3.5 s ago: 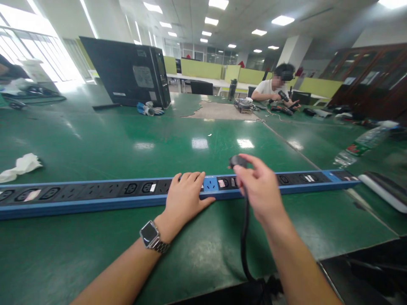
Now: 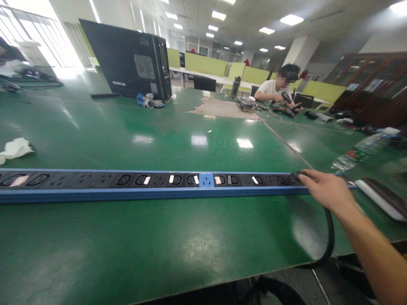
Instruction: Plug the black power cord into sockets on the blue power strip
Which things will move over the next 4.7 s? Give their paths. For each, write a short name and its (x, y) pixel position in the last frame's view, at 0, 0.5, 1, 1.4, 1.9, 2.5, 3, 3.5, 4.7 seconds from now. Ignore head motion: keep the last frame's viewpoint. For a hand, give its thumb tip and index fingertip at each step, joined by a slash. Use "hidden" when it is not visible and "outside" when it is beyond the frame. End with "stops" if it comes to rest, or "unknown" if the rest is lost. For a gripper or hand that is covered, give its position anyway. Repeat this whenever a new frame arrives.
black power cord with plug: (331, 233) (246, 248) (137, 216) (126, 228) (127, 234) (183, 229) (203, 222) (217, 226) (273, 232)
right hand: (275, 173)/(276, 171) (197, 206)/(191, 186) (215, 187)/(218, 180) (218, 182)/(220, 172) (219, 181)/(220, 173) (219, 181)/(219, 173) (210, 182)/(207, 175) (172, 174)/(179, 176) (216, 176)/(218, 177)

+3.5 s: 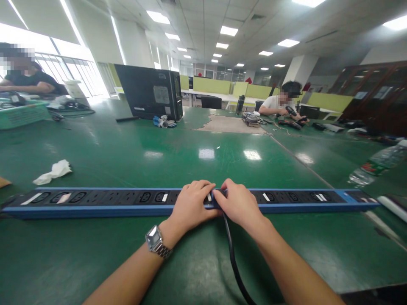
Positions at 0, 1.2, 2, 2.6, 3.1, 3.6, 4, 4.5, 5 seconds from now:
black power cord with plug: (231, 246) (292, 254) (360, 250) (365, 257) (203, 255) (162, 255) (148, 255) (147, 254) (157, 248)
left hand: (186, 207)/(187, 188) (188, 212)/(185, 188) (188, 211)/(185, 187) (188, 212)/(184, 188) (171, 196)/(169, 179) (154, 196)/(153, 188) (151, 193)/(152, 188) (152, 197)/(153, 188) (151, 190)/(150, 176)
right hand: (185, 191)/(191, 192) (227, 192)/(229, 194) (276, 192)/(279, 194) (278, 187)/(280, 188) (186, 200)/(182, 181) (229, 198)/(229, 193) stops

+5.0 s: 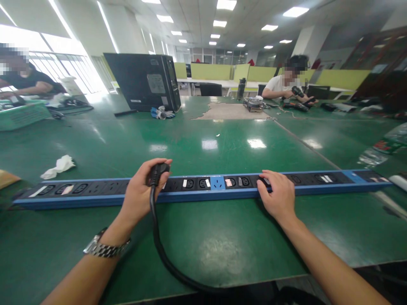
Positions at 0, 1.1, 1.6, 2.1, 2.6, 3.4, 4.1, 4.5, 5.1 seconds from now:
black power cord with plug: (156, 230) (275, 215) (296, 230) (298, 233) (380, 226) (222, 234) (156, 240) (164, 241) (219, 234)
left hand: (146, 176)/(146, 163) (188, 197)/(180, 175) (191, 198)/(178, 178) (190, 197)/(178, 178) (190, 197)/(178, 178) (175, 188)/(178, 169) (138, 185)/(145, 177) (139, 188)/(148, 177) (177, 184)/(183, 174)
right hand: (230, 181)/(229, 177) (229, 147)/(228, 141) (232, 177)/(230, 174) (240, 170)/(240, 169) (287, 175)/(285, 173) (190, 185)/(186, 169) (221, 194)/(221, 199) stops

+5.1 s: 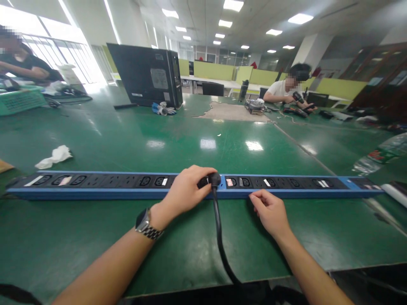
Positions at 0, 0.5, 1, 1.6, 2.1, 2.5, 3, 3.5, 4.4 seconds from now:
black power cord with plug: (219, 233) (228, 231) (228, 231) (222, 215) (242, 212) (315, 221) (298, 227) (287, 228) (283, 230)
left hand: (177, 183)/(184, 172) (184, 183)/(188, 171) (184, 196)/(182, 173) stops
right hand: (220, 194)/(219, 200) (220, 194)/(219, 201) (226, 179)/(225, 185) (158, 260)/(179, 275) (207, 149)/(202, 165) (258, 164)/(253, 180) (237, 176)/(239, 195) (232, 179)/(236, 197) (238, 166)/(246, 182)

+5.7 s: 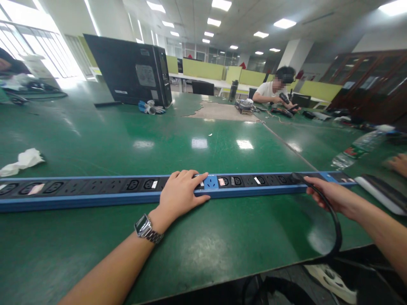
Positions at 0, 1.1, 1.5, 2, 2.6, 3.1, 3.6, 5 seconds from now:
black power cord with plug: (337, 225) (352, 203) (208, 232) (146, 238) (155, 240) (157, 230) (221, 230) (274, 225)
left hand: (177, 196)/(177, 175) (177, 195)/(176, 174) (176, 192)/(180, 172) (130, 186)/(140, 173) (131, 190)/(141, 178) (142, 177)/(141, 162) (177, 185)/(183, 177) (183, 194)/(176, 175)
right hand: (272, 177)/(278, 191) (287, 145)/(292, 160) (187, 182)/(194, 205) (213, 204)/(222, 219) (214, 203)/(222, 217) (214, 201)/(221, 215) (214, 202)/(222, 216) (221, 176)/(226, 190)

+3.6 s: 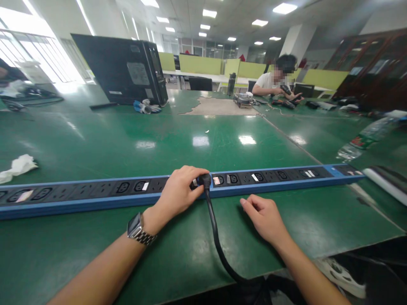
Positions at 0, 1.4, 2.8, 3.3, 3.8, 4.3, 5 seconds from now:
black power cord with plug: (215, 233) (276, 224) (351, 220) (352, 217) (344, 221) (342, 219) (257, 227)
left hand: (171, 184)/(177, 175) (178, 194)/(171, 174) (177, 193)/(170, 174) (177, 193)/(170, 174) (178, 193)/(171, 174) (178, 193)/(171, 173) (179, 191)/(174, 166)
right hand: (211, 200)/(220, 215) (217, 173)/(223, 187) (275, 167)/(285, 184) (272, 170)/(280, 185) (262, 164)/(268, 171) (261, 167)/(267, 171) (179, 178)/(193, 176)

